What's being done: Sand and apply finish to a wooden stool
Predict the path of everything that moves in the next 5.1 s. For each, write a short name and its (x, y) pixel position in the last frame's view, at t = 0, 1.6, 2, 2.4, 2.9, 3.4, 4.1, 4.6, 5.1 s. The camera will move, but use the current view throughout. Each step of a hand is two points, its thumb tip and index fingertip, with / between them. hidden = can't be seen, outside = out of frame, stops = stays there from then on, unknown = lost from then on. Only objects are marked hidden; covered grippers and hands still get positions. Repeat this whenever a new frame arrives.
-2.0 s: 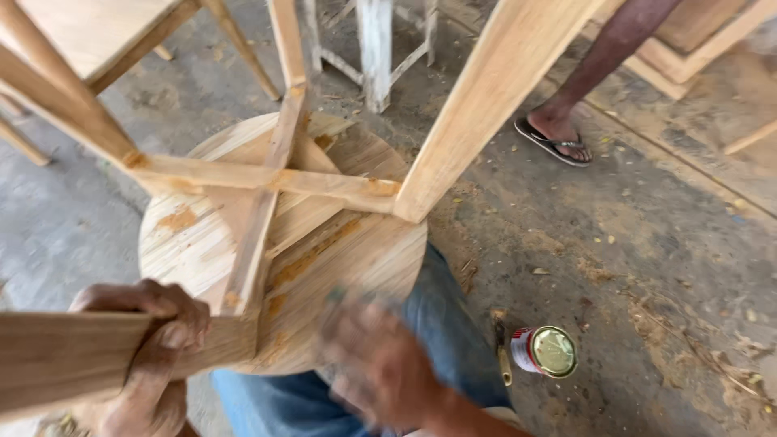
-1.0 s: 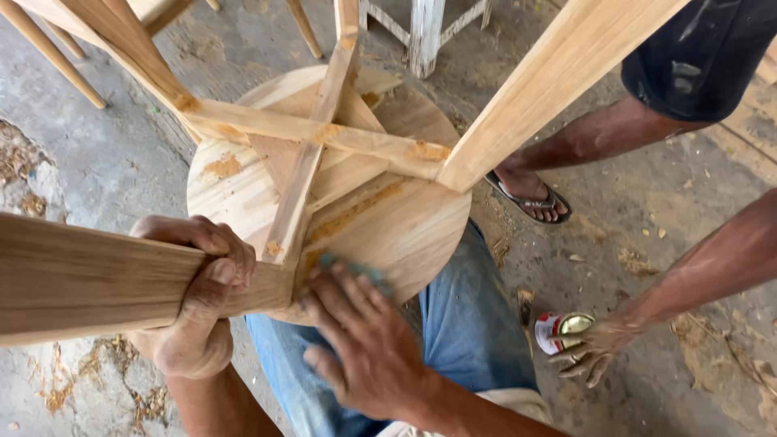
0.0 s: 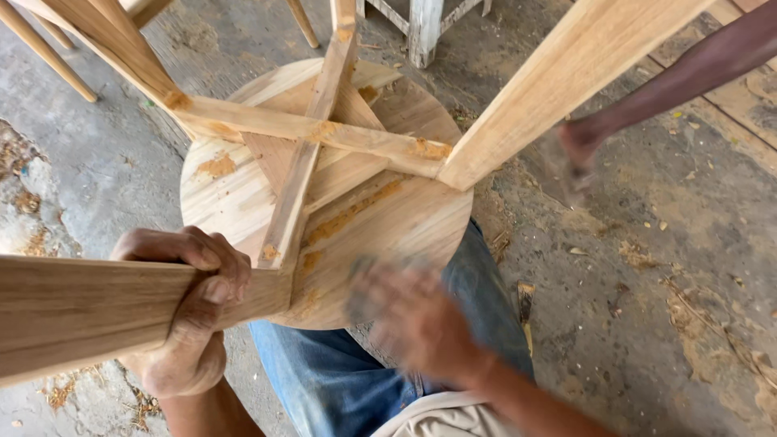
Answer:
round wooden stool: (323, 174) (329, 173) (335, 173) (321, 194) (283, 196) (278, 202) (281, 200) (280, 210) (290, 196)
folded piece of sandpaper: (379, 282) (385, 270) (428, 218) (405, 242) (317, 314) (414, 255) (352, 281) (340, 292) (358, 278)
left hand: (219, 298)/(202, 276) (216, 288)/(204, 269) (216, 300)/(201, 280) (217, 288)/(209, 275) (226, 286)/(215, 266) (236, 283)/(226, 269) (240, 281)/(226, 273) (233, 284)/(223, 271) (240, 277)/(229, 263)
right hand: (369, 344)/(351, 297) (385, 324)/(363, 284) (418, 298)/(386, 250) (400, 305)/(377, 254) (333, 373)/(308, 330) (385, 316)/(368, 274) (329, 352)/(340, 293) (346, 340)/(323, 316) (350, 350)/(352, 294)

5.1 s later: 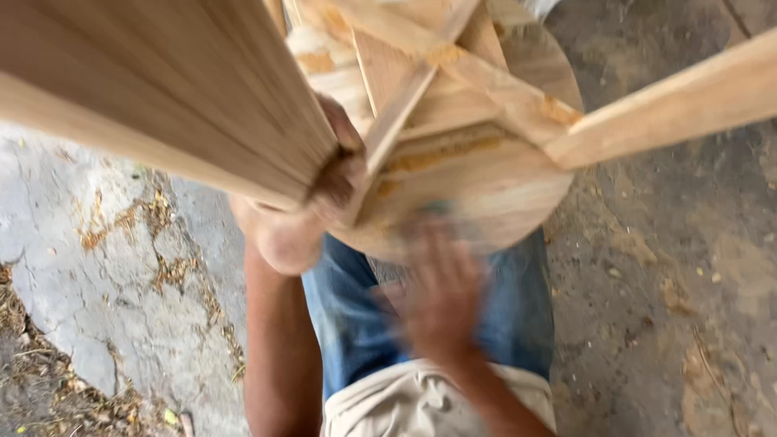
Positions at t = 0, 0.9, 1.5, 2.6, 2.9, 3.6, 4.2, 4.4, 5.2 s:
round wooden stool: (427, 109) (451, 112) (433, 138) (426, 114) (431, 119) (461, 106) (459, 117) (457, 115) (465, 118)
folded piece of sandpaper: (435, 226) (423, 232) (350, 256) (537, 266) (361, 274) (397, 244) (392, 235) (464, 206) (377, 249)
left hand: (344, 181)/(343, 162) (328, 186)/(317, 166) (350, 179)/(345, 170) (334, 184)/(329, 164) (341, 185)/(331, 163) (347, 190)/(331, 161) (348, 189)/(334, 162) (351, 194)/(330, 164) (344, 184)/(332, 162)
right hand: (406, 294)/(423, 240) (403, 291)/(398, 246) (346, 307)/(337, 269) (541, 323)/(527, 287) (385, 304)/(354, 271) (437, 275)/(380, 266) (366, 293)/(367, 239) (421, 269)/(421, 221) (339, 318)/(357, 253)

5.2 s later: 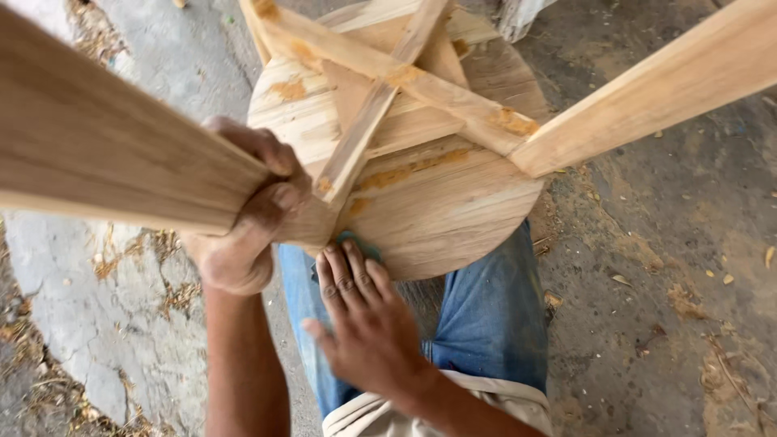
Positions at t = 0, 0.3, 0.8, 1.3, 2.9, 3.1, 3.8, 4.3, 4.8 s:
round wooden stool: (397, 121) (405, 114) (398, 124) (403, 124) (388, 128) (384, 127) (377, 126) (392, 125) (394, 132)
folded piece of sandpaper: (350, 251) (381, 246) (513, 204) (477, 253) hidden (403, 329) (378, 259) (374, 261) (346, 276)
left hand: (285, 189)/(273, 169) (284, 196)/(269, 172) (283, 201)/(269, 180) (282, 199)/(264, 171) (288, 196)/(283, 176) (293, 198)/(289, 189) (294, 192)/(288, 188) (300, 190)/(296, 184) (296, 186)/(291, 174)
right hand: (315, 319)/(330, 255) (376, 310)/(377, 248) (471, 259)/(484, 207) (448, 294)/(454, 246) (386, 282)/(380, 285) (424, 330)/(388, 324) (414, 291)/(361, 275) (416, 291)/(360, 277) (379, 305)/(343, 275)

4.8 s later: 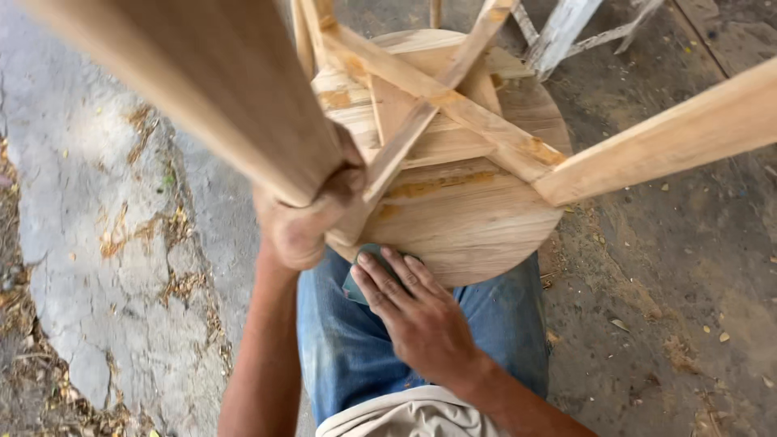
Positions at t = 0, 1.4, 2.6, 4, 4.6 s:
round wooden stool: (437, 143) (449, 132) (436, 136) (442, 120) (441, 130)
folded piece of sandpaper: (369, 272) (415, 274) (544, 303) (446, 284) (432, 283)
left hand: (356, 176)/(353, 164) (352, 192)/(338, 166) (489, 317)/(465, 274) (460, 202)/(435, 182) (472, 199)/(441, 156)
right hand: (397, 304)/(367, 271) (451, 293)/(430, 277) (562, 329)/(545, 305) (452, 305)/(439, 277) (451, 285)/(426, 275)

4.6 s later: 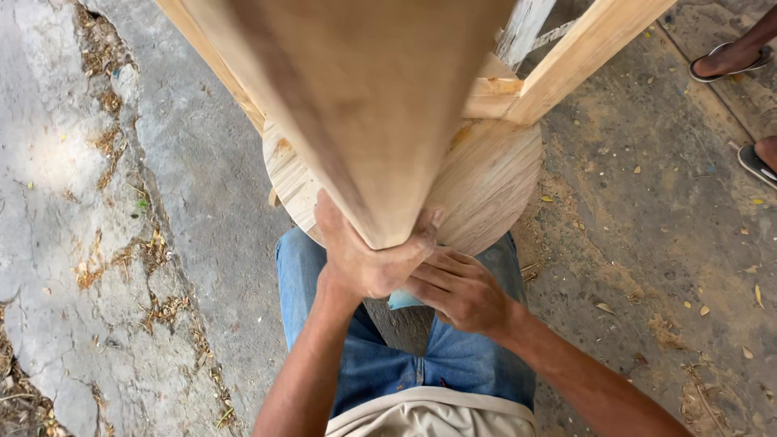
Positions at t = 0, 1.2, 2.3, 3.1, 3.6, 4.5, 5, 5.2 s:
round wooden stool: (403, 143) (406, 135) (388, 143) (407, 138) (390, 136) stops
folded piece of sandpaper: (408, 295) (436, 321) hidden hidden hidden (411, 285) (468, 238) (392, 295)
left hand: (433, 212)/(399, 173) (444, 355)/(419, 309) (467, 229)/(344, 85) (433, 203)/(391, 221) (447, 204)/(399, 114) (441, 206)/(393, 127) (432, 203)/(379, 143) (434, 206)/(384, 130)
right hand: (427, 296)/(402, 287) (437, 366)/(426, 337) (424, 295)/(423, 294) (410, 291)/(400, 290) (421, 289)/(397, 289) (412, 288)/(417, 289) (440, 289)/(429, 270) (410, 298)/(400, 286)

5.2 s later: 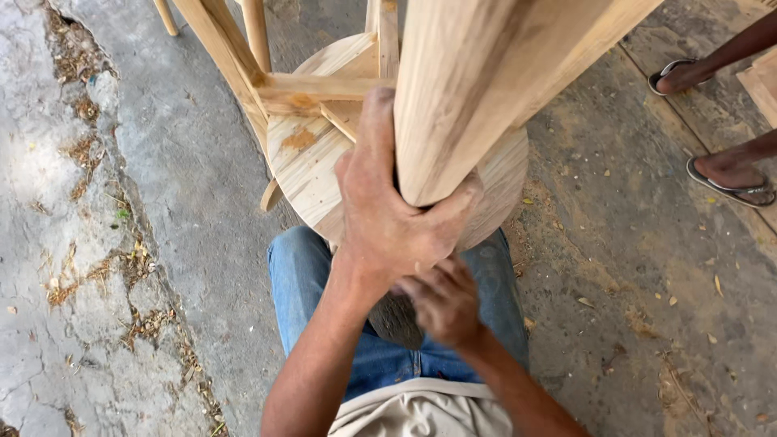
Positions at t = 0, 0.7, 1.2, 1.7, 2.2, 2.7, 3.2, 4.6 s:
folded piece of sandpaper: (401, 288) hidden hidden hidden hidden (417, 302) (371, 306) (336, 232)
left hand: (465, 184)/(421, 117) (465, 186)/(427, 129) (466, 182)/(425, 128) (461, 181)/(415, 132) (480, 189)/(413, 131) (428, 339)/(410, 313) (356, 313)/(331, 305) (359, 277)/(361, 246)
right hand: (419, 290)/(408, 279) (430, 279)/(424, 270) (430, 276)/(428, 258) (433, 272)/(428, 255) (440, 347)/(413, 342) (424, 314)/(423, 293) (390, 336)/(400, 312) (453, 196)/(447, 169)

